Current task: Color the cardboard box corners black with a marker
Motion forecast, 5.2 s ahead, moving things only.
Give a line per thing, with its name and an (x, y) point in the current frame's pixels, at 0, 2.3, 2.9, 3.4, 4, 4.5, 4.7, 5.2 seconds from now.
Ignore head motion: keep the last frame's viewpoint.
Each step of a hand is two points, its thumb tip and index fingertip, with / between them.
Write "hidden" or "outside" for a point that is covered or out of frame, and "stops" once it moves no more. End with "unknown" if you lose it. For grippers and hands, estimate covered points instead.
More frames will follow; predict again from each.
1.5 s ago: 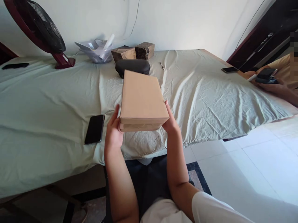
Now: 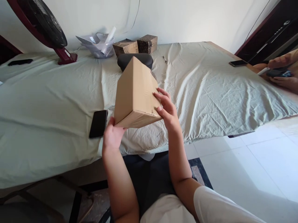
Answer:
cardboard box with a black-scribbled corner: (137, 94) (139, 107) (124, 114) (128, 114) (130, 114) (136, 114) stops
black marker pen: (168, 109) (168, 109) (165, 111) (163, 113) (170, 122) (203, 103) (194, 98) (152, 100)
left hand: (111, 114)/(123, 112) (127, 129)/(112, 102) (123, 126)/(112, 115) (126, 126)/(115, 114) (129, 128)/(116, 113) (135, 131)/(117, 111) (137, 133)/(116, 108) (141, 135)/(119, 107)

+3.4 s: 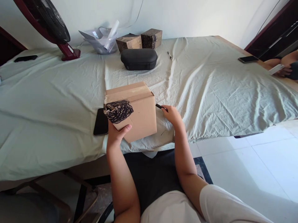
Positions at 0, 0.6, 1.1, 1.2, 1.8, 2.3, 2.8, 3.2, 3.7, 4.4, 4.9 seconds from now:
cardboard box with a black-scribbled corner: (132, 111) (134, 112) (140, 112) (142, 112) (142, 111) (143, 110) stops
black marker pen: (168, 111) (174, 121) (215, 102) (207, 97) (161, 100) (161, 102) (166, 97) (169, 96) (174, 95) (180, 99) (167, 112)
left hand: (130, 124)/(119, 111) (133, 126)/(120, 111) (139, 130)/(121, 108) (141, 131)/(120, 106) (145, 133)/(123, 105) stops
right hand: (162, 109)/(159, 108) (168, 115)/(164, 104) (188, 96)/(184, 91) (193, 82)/(185, 93) (140, 107)/(144, 111) (141, 107)/(145, 111) (144, 105)/(152, 108) (147, 106)/(155, 110) (152, 107)/(155, 113) (156, 107)/(157, 113) (143, 113)/(147, 115)

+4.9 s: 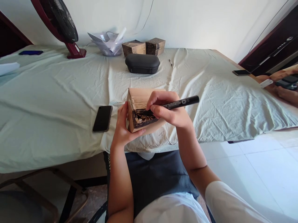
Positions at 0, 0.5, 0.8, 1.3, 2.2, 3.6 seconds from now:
cardboard box with a black-scribbled corner: (146, 110) (146, 110) (145, 109) (144, 108) (128, 108) (134, 109)
black marker pen: (170, 106) (174, 108) (173, 107) (185, 107) (176, 120) (169, 116)
left hand: (145, 130)/(126, 102) (145, 130)/(126, 102) (146, 129)/(126, 101) (144, 129)/(123, 101) (131, 125)/(123, 114) (133, 128)/(126, 115)
right hand: (147, 109)/(151, 111) (151, 111)/(151, 113) (149, 110)/(151, 116) (175, 101)/(169, 106) (172, 120)/(170, 116) (161, 113)/(161, 112)

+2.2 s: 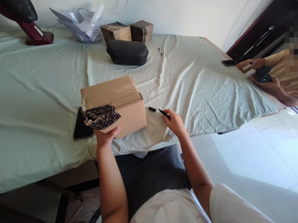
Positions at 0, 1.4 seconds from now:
cardboard box with a black-scribbled corner: (115, 107) (123, 108)
black marker pen: (169, 116) (162, 112)
right hand: (165, 117)/(163, 112) (153, 110)/(152, 108)

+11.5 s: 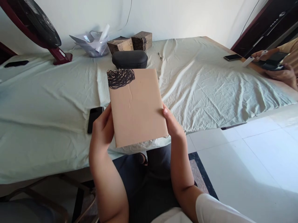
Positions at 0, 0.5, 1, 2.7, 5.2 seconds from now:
cardboard box with a black-scribbled corner: (137, 107) (130, 102) (120, 92) (128, 98) (131, 99)
right hand: (162, 108)/(154, 96) (154, 103)/(149, 91) unknown

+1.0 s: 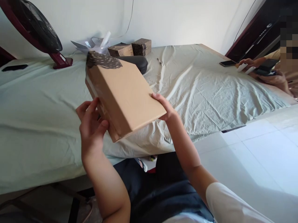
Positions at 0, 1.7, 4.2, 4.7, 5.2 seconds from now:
cardboard box with a black-scribbled corner: (123, 96) (129, 102) (133, 103) (135, 99) (132, 104)
left hand: (106, 121)/(95, 100) (96, 113)/(109, 111) (121, 116)/(113, 101) (129, 122)/(118, 106) (127, 122)/(114, 103)

